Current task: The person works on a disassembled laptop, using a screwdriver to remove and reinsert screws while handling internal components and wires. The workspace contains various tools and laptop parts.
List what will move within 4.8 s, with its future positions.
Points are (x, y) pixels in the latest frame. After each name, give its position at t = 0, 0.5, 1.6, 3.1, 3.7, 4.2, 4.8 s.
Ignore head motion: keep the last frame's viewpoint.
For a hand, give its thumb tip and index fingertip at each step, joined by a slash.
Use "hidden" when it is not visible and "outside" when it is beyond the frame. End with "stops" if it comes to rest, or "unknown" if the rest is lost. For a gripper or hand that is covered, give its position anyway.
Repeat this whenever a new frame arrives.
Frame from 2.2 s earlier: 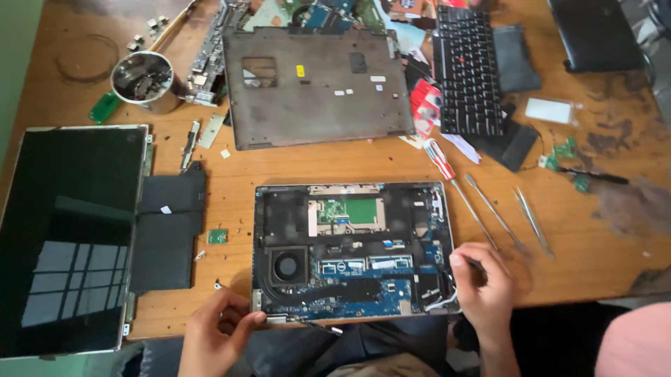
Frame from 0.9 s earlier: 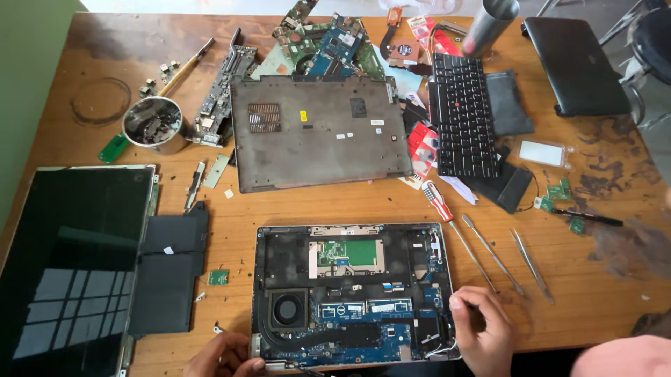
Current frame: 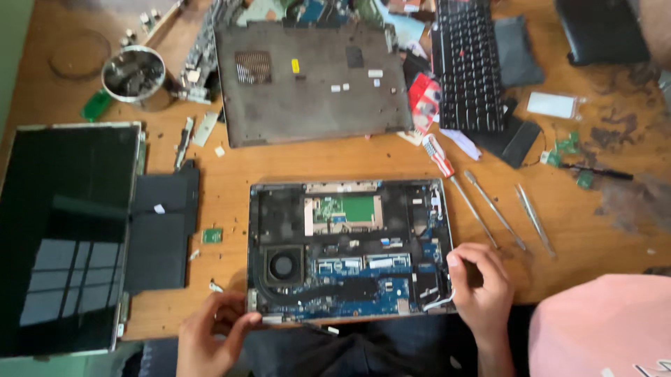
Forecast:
left hand: (255, 314)/(242, 301) (256, 316)/(243, 303) (256, 315)/(243, 302) (301, 273)/(292, 254) (332, 254)/(323, 249) (325, 255)/(299, 263) (298, 245)/(280, 250)
right hand: (453, 256)/(458, 254) (457, 263)/(461, 261) (465, 286)/(466, 239) (374, 255)/(377, 244) (374, 272)/(371, 259) (415, 242)/(413, 255) (432, 236)/(412, 257)

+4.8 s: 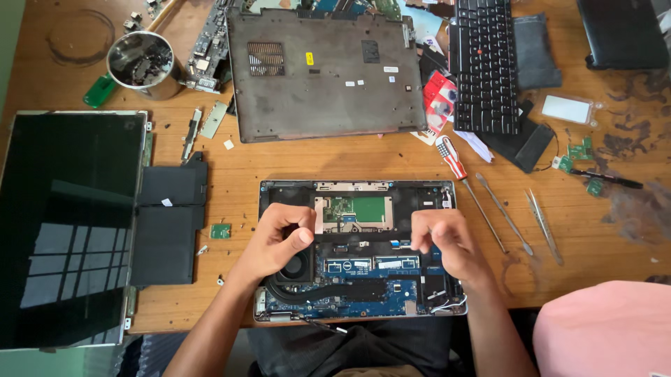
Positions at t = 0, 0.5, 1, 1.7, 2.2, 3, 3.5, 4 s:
open laptop chassis with blue motherboard: (360, 250) (360, 250) (360, 250) (360, 250) (357, 247) (355, 244) (354, 237) (354, 237)
left hand: (310, 236)/(290, 240) (329, 236)/(302, 241) (329, 231)/(303, 240) (262, 310)/(241, 312) (265, 312)/(249, 296) (265, 309)/(245, 299) (261, 307)/(244, 295) (264, 306)/(251, 292)
right hand: (444, 231)/(420, 250) (419, 228)/(400, 243) (412, 228)/(398, 242) (402, 230)/(400, 243) (417, 201)/(425, 191) (329, 202)/(344, 183) (323, 190)/(344, 176) (325, 196)/(343, 179)

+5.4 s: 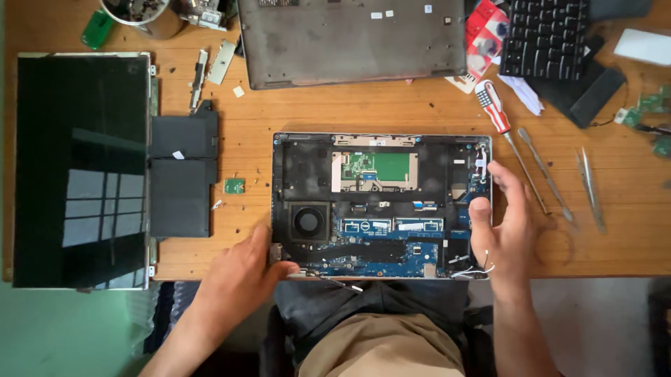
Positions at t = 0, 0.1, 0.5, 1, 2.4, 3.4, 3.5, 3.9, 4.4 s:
left hand: (295, 264)/(268, 235) (294, 265)/(267, 237) (295, 262)/(267, 234) (290, 267)/(262, 235) (284, 274)/(267, 260) (272, 264)/(259, 259) (270, 265)/(258, 248) (273, 264)/(263, 263) (284, 268)/(258, 269)
right hand: (475, 197)/(494, 166) (476, 203)/(494, 168) (491, 219)/(501, 170) (524, 209)/(509, 168) (359, 160)/(379, 125) (363, 144)/(376, 130) (363, 144)/(375, 131) (364, 145)/(375, 128) (421, 164)/(428, 146)

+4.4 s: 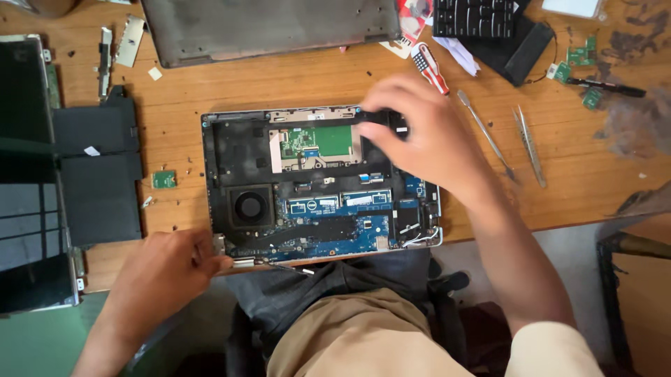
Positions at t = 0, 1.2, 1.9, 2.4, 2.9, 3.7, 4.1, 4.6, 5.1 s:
left hand: (233, 259)/(203, 263) (318, 177)/(291, 149) (380, 172)/(359, 104) (374, 157)/(353, 96) (372, 157)/(353, 95) (373, 156)/(349, 100) (370, 156)/(345, 107) (371, 155)/(360, 95) (375, 166)/(354, 102)
right hand: (364, 130)/(369, 110) (423, 247)/(442, 218) (410, 243)/(446, 221) (415, 236)/(448, 214) (424, 236)/(446, 216) (420, 239)/(446, 216) (422, 243)/(462, 206) (420, 245)/(452, 205) (415, 241)/(439, 219)

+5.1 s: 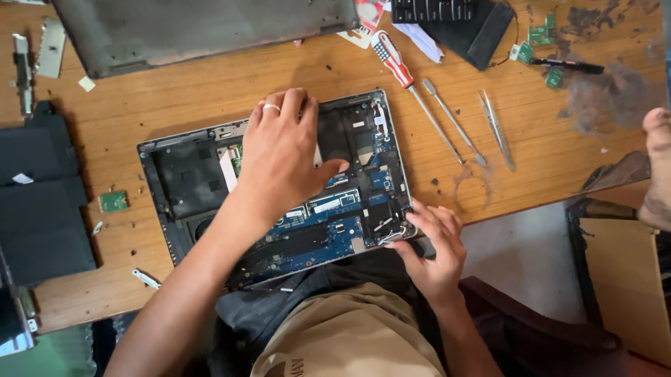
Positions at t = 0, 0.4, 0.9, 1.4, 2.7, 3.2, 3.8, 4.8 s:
left hand: (340, 166)/(310, 100) (339, 154)/(309, 95) (327, 109)/(314, 105) (328, 109)/(316, 106) (189, 299)/(208, 309) (191, 300)/(207, 305) (210, 297)/(182, 290) (208, 282)/(181, 283)
right hand: (387, 240)/(410, 215) (387, 239)/(406, 229) (382, 244)/(397, 233) (381, 241)/(397, 232) (174, 203)/(162, 125) (177, 269)/(162, 273) (163, 286)/(151, 281) (437, 200)/(392, 139)

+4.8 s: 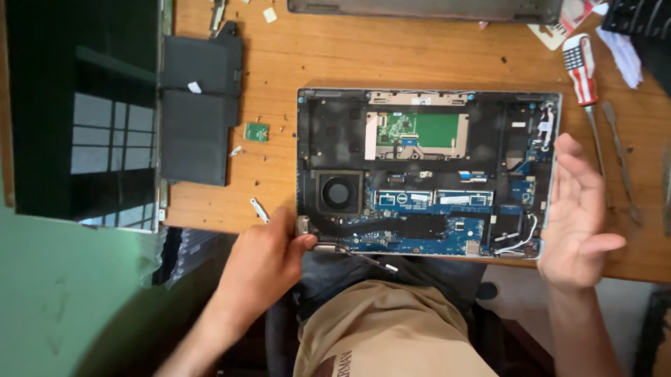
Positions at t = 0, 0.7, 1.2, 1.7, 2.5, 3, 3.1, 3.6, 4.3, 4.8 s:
metal spudger pry tool: (622, 161) (622, 161) (622, 161) (620, 157) (641, 133) (421, 246) (381, 242) (336, 246) hidden hidden
left hand: (311, 235)/(288, 227) (313, 230)/(286, 225) (307, 227)/(288, 219) (295, 247)/(311, 254) (296, 251)/(318, 260) (291, 250)/(315, 257) (292, 250)/(316, 257) (297, 248)/(318, 263) (317, 262)/(302, 245) (315, 258)/(312, 238)
right hand: (617, 243)/(563, 156) (593, 245)/(535, 160) (589, 241)/(534, 164) (652, 202)/(640, 185) (658, 146)/(651, 154) (403, 267)/(397, 265) (361, 258)/(365, 256) (322, 251)/(320, 264) (308, 266)/(313, 282) (302, 274)/(303, 296)

